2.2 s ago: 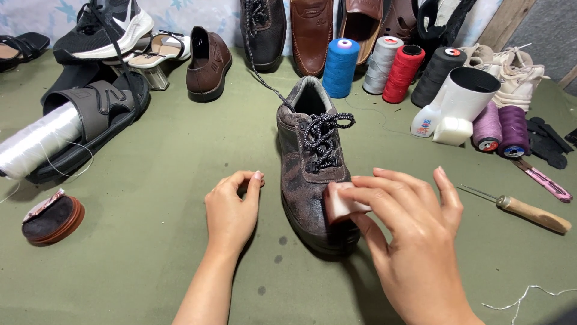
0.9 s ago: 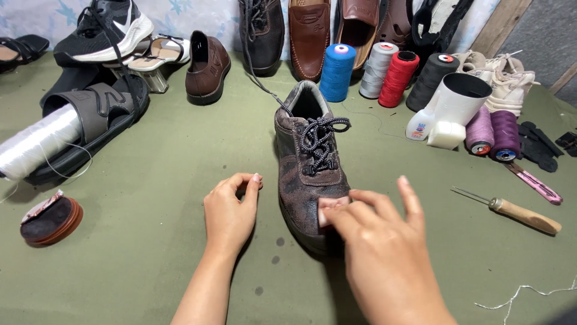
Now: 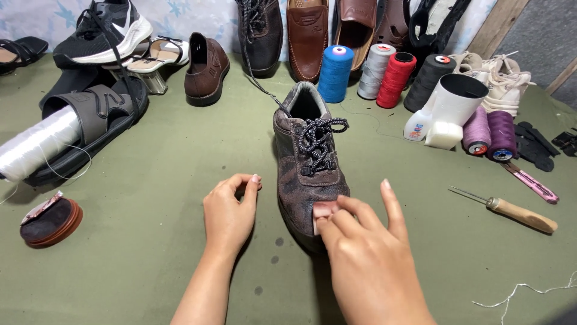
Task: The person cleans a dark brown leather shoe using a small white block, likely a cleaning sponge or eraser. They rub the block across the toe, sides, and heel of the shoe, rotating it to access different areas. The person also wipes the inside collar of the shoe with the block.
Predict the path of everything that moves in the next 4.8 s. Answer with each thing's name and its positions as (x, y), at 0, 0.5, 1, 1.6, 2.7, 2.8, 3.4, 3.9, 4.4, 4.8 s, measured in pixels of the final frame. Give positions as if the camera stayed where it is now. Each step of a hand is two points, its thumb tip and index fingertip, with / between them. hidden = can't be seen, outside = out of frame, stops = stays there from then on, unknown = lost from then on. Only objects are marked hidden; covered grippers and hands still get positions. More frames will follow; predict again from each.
dark brown leather lace-up shoe: (310, 172) (310, 172) (310, 172) (310, 172) (310, 172) (310, 172) (310, 172) (310, 172) (310, 172) (320, 180)
small white sponge block stained reddish brown: (325, 214) (332, 214) (335, 195) (330, 219) (318, 214) (314, 214) (327, 185) (377, 172) (392, 169) (394, 170)
left hand: (254, 180)/(261, 185) (253, 180)/(261, 185) (252, 180)/(261, 184) (253, 180)/(261, 185) (253, 180)/(261, 184) (253, 180)/(260, 184) (254, 180)/(262, 185) (255, 176)/(258, 172) (328, 139)/(308, 114) (351, 132)/(314, 130)
right hand: (331, 233)/(318, 220) (347, 247)/(326, 229) (346, 204)/(350, 201) (345, 217)/(346, 243) (333, 239)/(308, 219) (332, 243)/(306, 219) (349, 191)/(350, 190) (394, 181)/(396, 183) (408, 180)/(411, 181) (410, 182)/(412, 180)

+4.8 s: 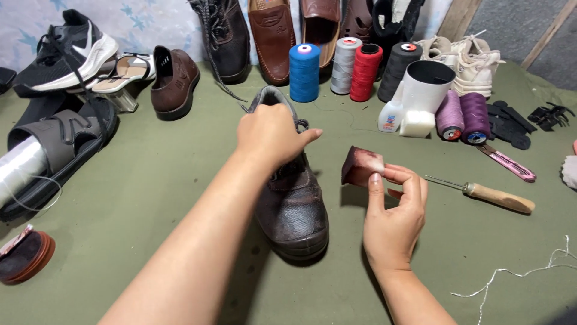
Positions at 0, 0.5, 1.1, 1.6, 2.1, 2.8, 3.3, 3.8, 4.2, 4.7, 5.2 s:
dark brown leather lace-up shoe: (288, 185) (270, 162) (257, 185) (245, 190) (227, 182) (246, 181) (245, 180) (245, 185) (242, 181) (240, 178) (244, 181)
small white sponge block stained reddish brown: (362, 167) (376, 164) (385, 163) (322, 183) (259, 194) (262, 197) (259, 198) (264, 207) (262, 199) (248, 191) (255, 199)
left hand: (319, 132)/(282, 134) (246, 106)/(241, 124) (273, 201)/(275, 196) (279, 210)/(280, 203) (236, 198)/(265, 190) (243, 203)/(254, 189) (237, 200)/(248, 188) (231, 196)/(246, 180) (219, 195)/(247, 178) stops
right hand: (378, 178)/(380, 176) (394, 177)/(397, 175) (403, 178)/(411, 177) (335, 194)/(340, 192) (266, 211)/(262, 202) (269, 216)/(265, 197) (263, 224)/(257, 204) (267, 219)/(269, 214) (267, 214)/(268, 204) (251, 210)/(250, 193) (260, 223)/(260, 213)

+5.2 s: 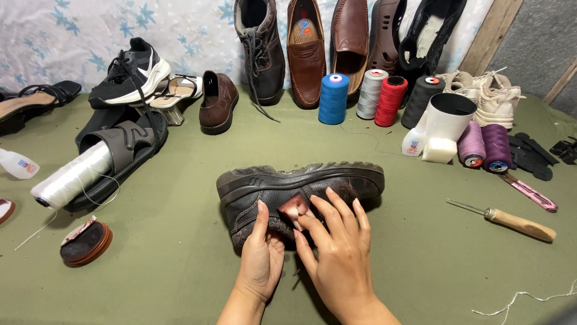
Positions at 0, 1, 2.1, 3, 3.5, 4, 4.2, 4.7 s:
small white sponge block stained reddish brown: (295, 209) (294, 208) (293, 207) (330, 188) (336, 196) (342, 195) stops
left hand: (260, 203)/(282, 191) (260, 202)/(278, 189) (258, 201)/(286, 191) (262, 201)/(289, 194) (293, 212)/(296, 197) stops
right hand: (298, 230)/(299, 221) (289, 237)/(292, 218) (293, 237)/(293, 218) (332, 203)/(340, 190) (336, 214)/(345, 199) (336, 214)/(355, 194) stops

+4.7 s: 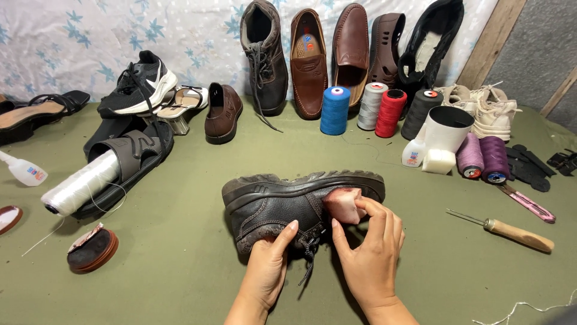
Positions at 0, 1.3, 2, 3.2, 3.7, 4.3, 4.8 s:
small white sponge block stained reddish brown: (343, 204) (347, 204) (347, 206) (349, 206) (351, 205) (355, 203) (372, 200)
right hand: (338, 223)/(357, 204) (343, 225)/(363, 206) (344, 225)/(364, 205) (347, 225)/(366, 208) (350, 225)/(367, 208) (353, 222)/(371, 208) (366, 217)/(399, 202)

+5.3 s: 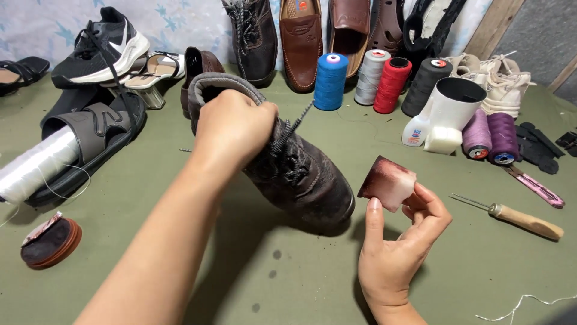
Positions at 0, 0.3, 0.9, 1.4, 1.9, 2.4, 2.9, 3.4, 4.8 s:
dark brown leather lace-up shoe: (281, 162) (287, 182) (290, 178) (290, 178) (302, 182) (298, 187) (320, 140) (325, 199) (280, 202)
small white sponge block stained reddish brown: (388, 183) (386, 182) (358, 188) (369, 189) (373, 190) (376, 191) (407, 195) (388, 231) hidden
left hand: (270, 110)/(252, 134) (271, 109)/(253, 134) (234, 170)/(216, 152) (307, 154)/(272, 127) (302, 139)/(269, 132) (302, 144)/(286, 144) (254, 132)/(274, 131) (312, 219)/(312, 195) (338, 245)/(316, 247)
right hand: (378, 204)/(418, 192) (376, 204)/(416, 191) (355, 208)/(385, 185) (366, 205)/(391, 190) (371, 207)/(394, 193) (375, 206)/(400, 195) (400, 214)/(430, 199) (412, 227)/(421, 201) (361, 238)/(363, 209)

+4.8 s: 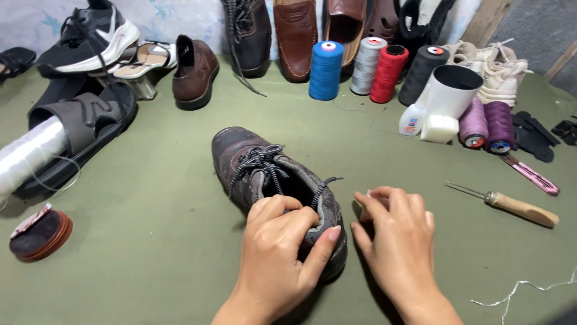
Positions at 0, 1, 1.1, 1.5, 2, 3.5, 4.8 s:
dark brown leather lace-up shoe: (273, 185) (251, 185) (251, 172) (254, 189) stops
small white sponge block stained reddish brown: hidden (364, 191) (364, 192) (345, 212) (323, 233) (313, 253) (325, 240)
left hand: (333, 229)/(310, 233) (281, 219)/(283, 214) (285, 202)/(289, 198) (281, 207)/(263, 245) (281, 209)/(266, 247) (284, 210)/(265, 248) (283, 208)/(289, 208)
right hand: (357, 226)/(359, 197) (391, 205)/(393, 193) (391, 209)/(396, 198) (366, 231)/(367, 218) (312, 251)/(339, 237) (325, 258)/(321, 262) (323, 251)/(331, 231)

